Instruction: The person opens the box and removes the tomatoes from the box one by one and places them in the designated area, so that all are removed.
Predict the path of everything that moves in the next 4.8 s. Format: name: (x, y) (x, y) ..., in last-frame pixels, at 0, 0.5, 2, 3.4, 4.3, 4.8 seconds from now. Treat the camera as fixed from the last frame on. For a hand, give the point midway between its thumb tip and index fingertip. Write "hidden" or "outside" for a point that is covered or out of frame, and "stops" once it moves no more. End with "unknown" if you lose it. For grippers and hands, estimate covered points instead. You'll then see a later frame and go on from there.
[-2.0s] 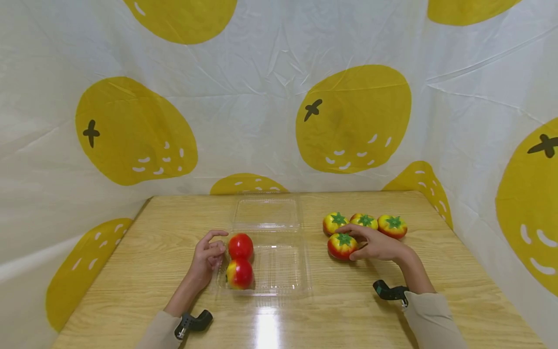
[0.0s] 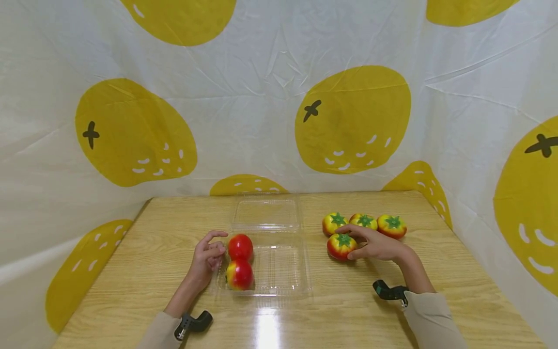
right hand: (348, 245) (348, 245) (348, 247) (348, 246) (358, 241) (357, 233)

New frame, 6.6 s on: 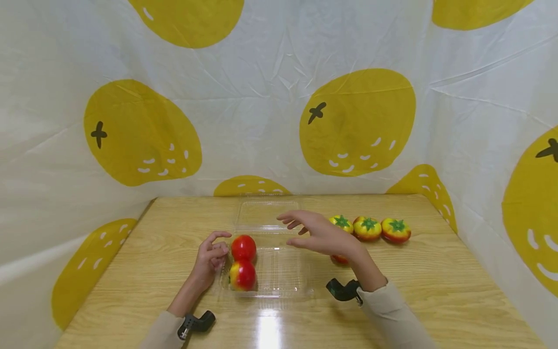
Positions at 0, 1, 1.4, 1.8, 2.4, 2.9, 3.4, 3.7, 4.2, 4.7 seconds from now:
red and yellow tomato: (243, 247) (243, 247) (243, 247) (252, 249) (254, 254) (252, 250) (251, 241) (254, 234) (265, 233) (279, 232)
red and yellow tomato: (242, 275) (242, 275) (242, 275) (258, 277) (271, 277) stops
right hand: (287, 232) (247, 243) (244, 247) (250, 251) (254, 257) (252, 252) (250, 243) (254, 237) (269, 231) (283, 229)

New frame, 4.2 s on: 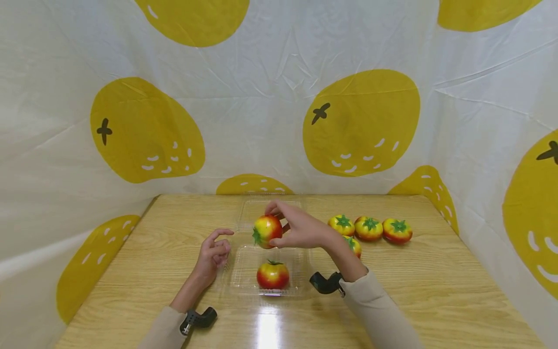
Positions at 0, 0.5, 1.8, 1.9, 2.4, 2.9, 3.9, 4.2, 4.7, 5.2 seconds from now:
red and yellow tomato: (268, 232) (281, 231) (318, 234) (321, 234) (334, 231) (348, 228) (373, 229) (376, 233) (379, 240) (378, 245)
right hand: (272, 229) (286, 227) (326, 235) (329, 234) (341, 231) (356, 227) (383, 228) (384, 232) (388, 240) (387, 244)

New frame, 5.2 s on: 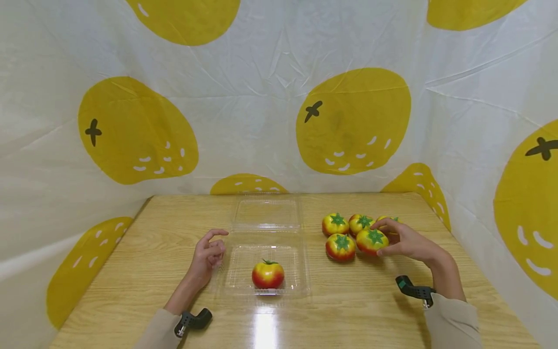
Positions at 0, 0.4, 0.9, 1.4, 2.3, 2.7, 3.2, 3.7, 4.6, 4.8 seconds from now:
right hand: (381, 241) (381, 243) (381, 244) (380, 245) (378, 246) (379, 246) (379, 246) (379, 245) (389, 236) (390, 232)

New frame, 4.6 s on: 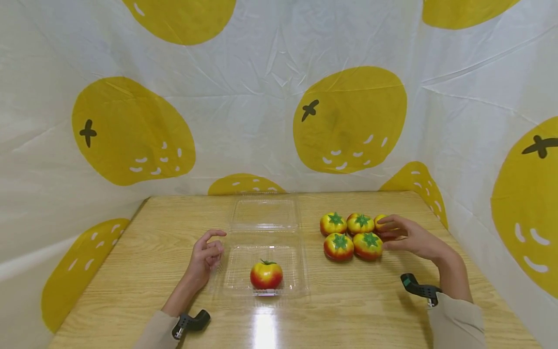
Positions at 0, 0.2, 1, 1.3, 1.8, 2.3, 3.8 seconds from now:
right hand: (387, 235) (388, 231) (381, 220) (376, 219) (365, 221) (352, 225) (301, 239)

